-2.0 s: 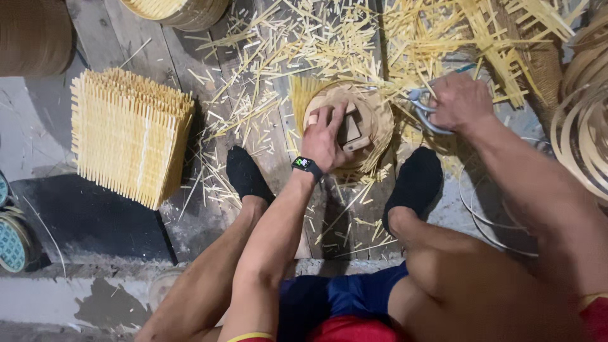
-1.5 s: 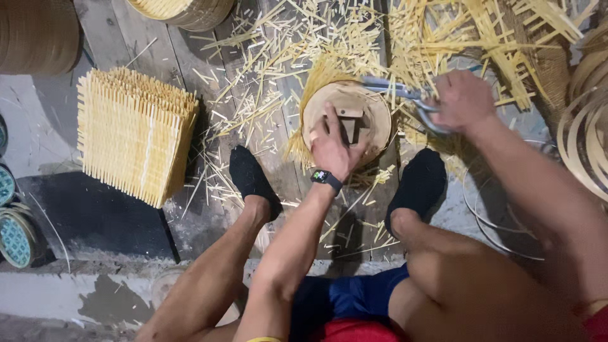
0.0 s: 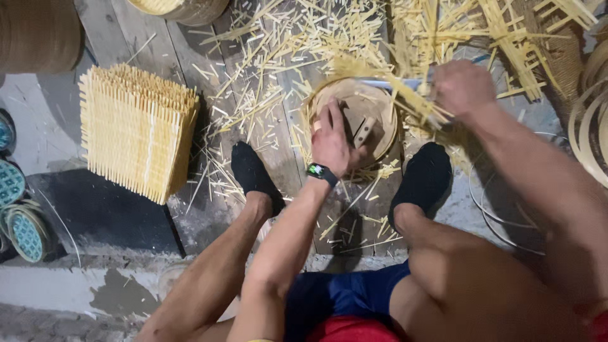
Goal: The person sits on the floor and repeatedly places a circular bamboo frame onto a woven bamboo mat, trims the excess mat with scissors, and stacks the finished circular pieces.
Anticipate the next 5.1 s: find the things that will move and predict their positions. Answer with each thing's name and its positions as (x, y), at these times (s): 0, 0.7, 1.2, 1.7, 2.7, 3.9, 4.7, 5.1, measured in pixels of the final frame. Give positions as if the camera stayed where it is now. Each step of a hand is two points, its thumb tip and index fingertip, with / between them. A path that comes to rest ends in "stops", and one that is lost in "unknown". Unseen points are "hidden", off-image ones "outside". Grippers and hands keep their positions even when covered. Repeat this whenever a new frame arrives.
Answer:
large metal scissors: (410, 85) (403, 88) (403, 89) (412, 90) (421, 89) (492, 39) stops
round wooden mold with handle: (353, 122) (365, 126) (356, 126) (354, 125) (348, 129) (358, 134) (361, 126) (362, 124)
round woven bamboo tray: (353, 122) (365, 126) (357, 126) (355, 124) (348, 128) (359, 134) (361, 126) (362, 125)
left hand: (362, 149)/(330, 96) (362, 159)/(357, 100) (357, 146)/(370, 104) (357, 150)/(338, 102) (339, 144)/(357, 110) (319, 112)/(315, 116) (333, 152)/(336, 148) (340, 156)/(344, 156)
right hand: (435, 78)/(445, 88) (428, 102)/(448, 85) (430, 100)/(445, 90) (435, 94)/(452, 89) (428, 91)/(439, 80) (400, 137)/(407, 135) (395, 136)/(396, 145) (395, 145)/(394, 140)

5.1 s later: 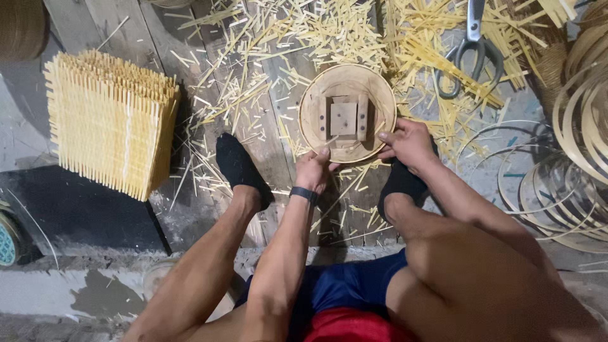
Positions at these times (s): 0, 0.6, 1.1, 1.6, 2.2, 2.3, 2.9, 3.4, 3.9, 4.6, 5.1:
round wooden mold with handle: (348, 114) (373, 108) (415, 105) (468, 74) (463, 65) (462, 66) (464, 58) (318, 97) (311, 107) (311, 107) hidden
round woven bamboo tray: (348, 114) (362, 92) (324, 98) (319, 84) outside outside outside stops
woven bamboo mat: (105, 131) (105, 131) (105, 131) (105, 131) (105, 131) (105, 131) (105, 131) (105, 131) (95, 118) (61, 78) (320, 98)
left hand: (326, 147)/(330, 147) (338, 121)/(332, 101) (275, 107)/(283, 110) (311, 140)/(313, 115) outside outside outside (284, 87)/(292, 89) (155, 148)/(142, 146) (138, 118)/(126, 99) (279, 111)/(249, 102)
right hand: (381, 134)/(380, 130) (373, 114)/(368, 103) (451, 96)/(424, 78) (447, 90)/(510, 45) (449, 88)/(502, 49) (449, 90)/(502, 49) (460, 71)/(530, 32) (363, 88)/(361, 86) (402, 109)/(394, 113) (403, 98)/(392, 101) (384, 98)/(386, 91)

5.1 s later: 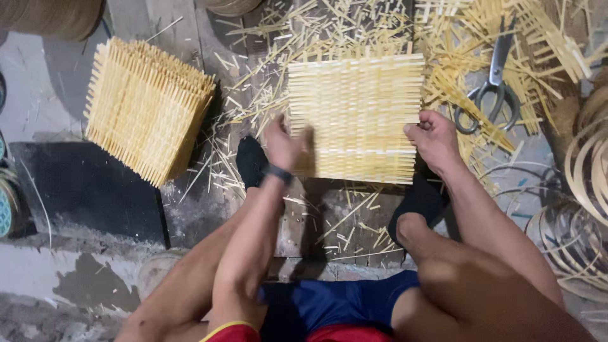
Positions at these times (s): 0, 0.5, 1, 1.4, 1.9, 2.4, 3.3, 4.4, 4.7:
thin bamboo ring: hidden hidden outside outside (418, 151) (370, 138) (357, 122) (363, 125) (362, 130)
thin bamboo ring: hidden hidden hidden outside (476, 123) stops
left hand: (307, 128)/(280, 115) (303, 133)/(292, 129) (279, 103)/(258, 92) (275, 106)/(257, 92) (284, 111)/(317, 132) (276, 97)/(287, 130) (309, 121)/(303, 113) (317, 123)/(313, 120) (319, 128)/(312, 123)
right hand: (406, 128)/(408, 123) (495, 123)/(508, 112) outside outside (599, 86)/(557, 106) (474, 75)/(451, 112) (408, 112)/(411, 104) (414, 118)/(419, 113) (410, 124)/(416, 115)

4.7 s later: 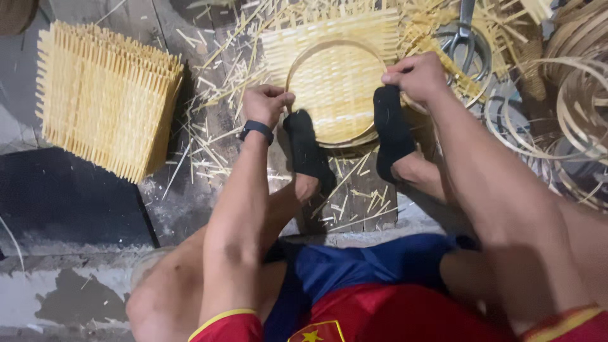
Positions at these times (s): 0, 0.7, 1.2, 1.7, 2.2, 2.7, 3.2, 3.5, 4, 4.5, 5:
large metal scissors: (465, 32) (465, 32) (465, 32) (465, 32) (465, 32) (465, 32) (465, 32) (450, 39) (462, 66) (419, 85) (397, 74)
round wooden mold with handle: hidden hidden hidden hidden hidden (318, 97) (332, 84) (334, 82) (341, 88) stops
woven bamboo mat: (333, 82) (341, 82) (337, 94) (339, 97) (328, 81) (320, 101) (336, 88) (336, 84) (342, 90) stops
thin bamboo ring: (335, 92) (341, 86) (336, 99) (343, 100) (327, 81) (318, 99) (332, 87) hidden hidden hidden hidden
thin bamboo ring: (450, 66) (450, 66) (450, 66) (450, 66) (450, 66) (439, 77) (476, 148) stops
left hand: (292, 96)/(283, 92) (322, 34)/(322, 35) (320, 42)/(317, 47) (292, 81)/(293, 92) (312, 54)/(305, 35) (301, 147)/(304, 134) (349, 97)/(302, 61) (349, 102)/(308, 55) (351, 116)/(325, 64) (356, 113)/(322, 65) (366, 106)/(332, 63)
right hand: (382, 79)/(386, 70) (330, 102)/(326, 68) (347, 29)/(339, 38) (296, 66)/(311, 64) (499, 43)/(506, 35) (432, 110)/(428, 106) (501, 67)/(517, 48) (429, 79)/(461, 59) (434, 93)/(433, 100) (412, 103)/(431, 98) (412, 87)/(423, 70)

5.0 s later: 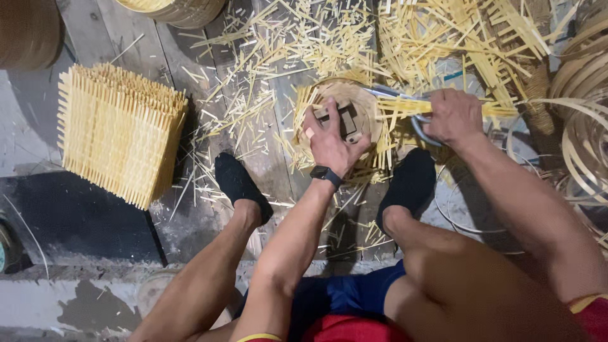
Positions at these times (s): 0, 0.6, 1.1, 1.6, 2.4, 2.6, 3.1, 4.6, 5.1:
large metal scissors: (407, 103) (393, 99) (396, 100) (399, 100) (398, 99) (384, 96) (389, 100) (381, 101) (383, 102)
round wooden mold with handle: (342, 120) (350, 130) (349, 127) (347, 127) (343, 131) (346, 131) (346, 135) stops
woven bamboo mat: (342, 123) (348, 132) (347, 129) (345, 129) (342, 131) (344, 131) (344, 135) stops
left hand: (366, 139)/(331, 98) (361, 158)/(351, 104) (372, 117)/(321, 101) (374, 134)/(341, 99) (359, 149)/(320, 112) (359, 153)/(322, 110) (348, 164)/(341, 112) (366, 148)/(343, 109) (360, 166)/(368, 122)
right hand: (422, 117)/(435, 99) (407, 115)/(426, 89) (418, 119)/(432, 107) (425, 118)/(437, 103) (411, 108)/(432, 94) (402, 118)/(418, 89) (414, 112)/(418, 102) (403, 112)/(415, 82) (409, 113)/(419, 100)

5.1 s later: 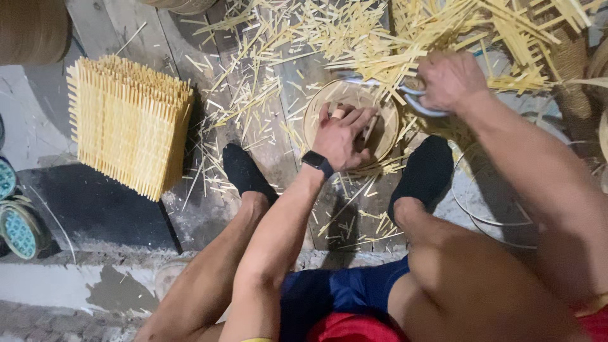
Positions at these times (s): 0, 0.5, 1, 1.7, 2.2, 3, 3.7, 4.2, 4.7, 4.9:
large metal scissors: (391, 84) (473, 37) (472, 26) stops
round wooden mold with handle: (351, 122) (352, 127) (361, 130) (360, 118) (354, 113) (412, 111) (439, 99) (437, 95) (409, 97) (380, 92)
woven bamboo mat: (351, 122) (353, 127) (362, 129) (360, 118) (354, 114) (328, 112) (330, 53) outside outside outside
thin bamboo ring: hidden (353, 127) (362, 129) (360, 118) (354, 114) (328, 112) (330, 53) outside outside outside
left hand: (365, 154)/(374, 106) (335, 85)/(331, 82) (338, 87)/(330, 78) (311, 132)/(320, 128) (328, 143)/(329, 148) (276, 100)/(289, 107) (319, 135)/(329, 108) outside outside (331, 77)/(330, 84)
right hand: (423, 93)/(434, 78) (439, 88)/(459, 63) (399, 115)/(404, 113) (409, 130)/(403, 128) (393, 130)/(397, 132) (452, 120)/(430, 102) (476, 112)/(456, 85) (475, 104)/(455, 84) (450, 109)/(430, 80) (400, 107)/(395, 86)

